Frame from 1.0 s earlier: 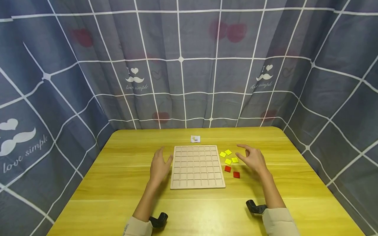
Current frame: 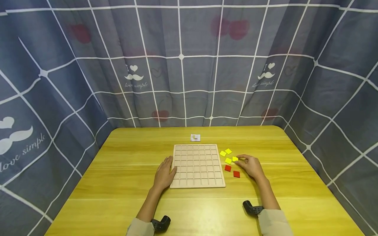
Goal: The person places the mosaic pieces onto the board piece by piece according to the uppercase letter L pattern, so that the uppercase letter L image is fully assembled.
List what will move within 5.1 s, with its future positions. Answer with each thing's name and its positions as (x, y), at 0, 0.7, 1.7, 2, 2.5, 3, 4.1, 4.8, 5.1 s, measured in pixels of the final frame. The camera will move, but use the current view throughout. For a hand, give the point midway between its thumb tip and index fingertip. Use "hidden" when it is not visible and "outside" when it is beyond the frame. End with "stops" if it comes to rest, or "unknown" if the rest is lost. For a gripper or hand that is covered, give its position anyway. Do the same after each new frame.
yellow square mosaic tile: (235, 159) (202, 157) (189, 152) stops
yellow square mosaic tile: (229, 151) (229, 151) (229, 151) (229, 151) (229, 151) (229, 151) (210, 153) (189, 156) (189, 157)
right hand: (235, 161) (202, 158) (188, 153) (189, 152) (214, 147) (227, 150) (209, 155) (187, 158) (187, 158)

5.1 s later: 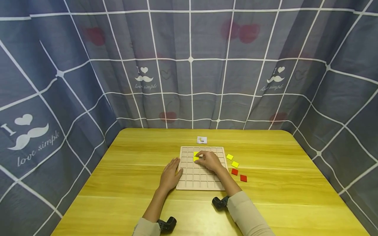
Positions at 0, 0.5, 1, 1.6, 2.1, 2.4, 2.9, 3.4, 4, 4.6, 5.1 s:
yellow square mosaic tile: (230, 157) (230, 157) (229, 156) (229, 155) (205, 162) (197, 163) stops
yellow square mosaic tile: (235, 165) (235, 165) (235, 165) (235, 165) (235, 165) (235, 165) (235, 165) (235, 165) (235, 164) (235, 164) (222, 162)
right hand: (194, 160) (198, 158) (223, 155) (228, 158) (204, 163) (196, 165) (195, 166) (197, 166) (224, 161) (235, 166) (222, 165)

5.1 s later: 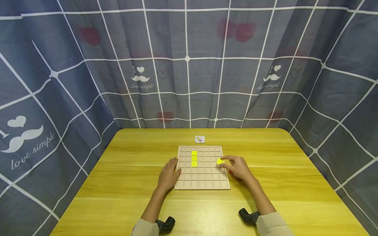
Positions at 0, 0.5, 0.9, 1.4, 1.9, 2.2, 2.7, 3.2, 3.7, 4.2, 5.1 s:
yellow square mosaic tile: (220, 161) (201, 167) (194, 169) stops
red square mosaic tile: (233, 170) (233, 170) (233, 170) (233, 170) (233, 170) (233, 170) (233, 170) (233, 170) (222, 168) (205, 169) (201, 170)
right hand: (219, 164) (200, 169) (193, 171) (193, 170) (206, 168) (219, 167) (232, 172) (232, 172) (221, 170) (203, 171) (200, 171)

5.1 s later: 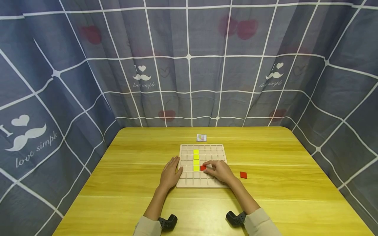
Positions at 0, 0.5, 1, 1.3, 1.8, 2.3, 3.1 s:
red square mosaic tile: (243, 175) (243, 175) (243, 175) (243, 174) (222, 168) (211, 168) (210, 168)
right hand: (202, 169) (218, 169) (240, 174) (242, 176) (220, 170) (208, 169) (208, 169)

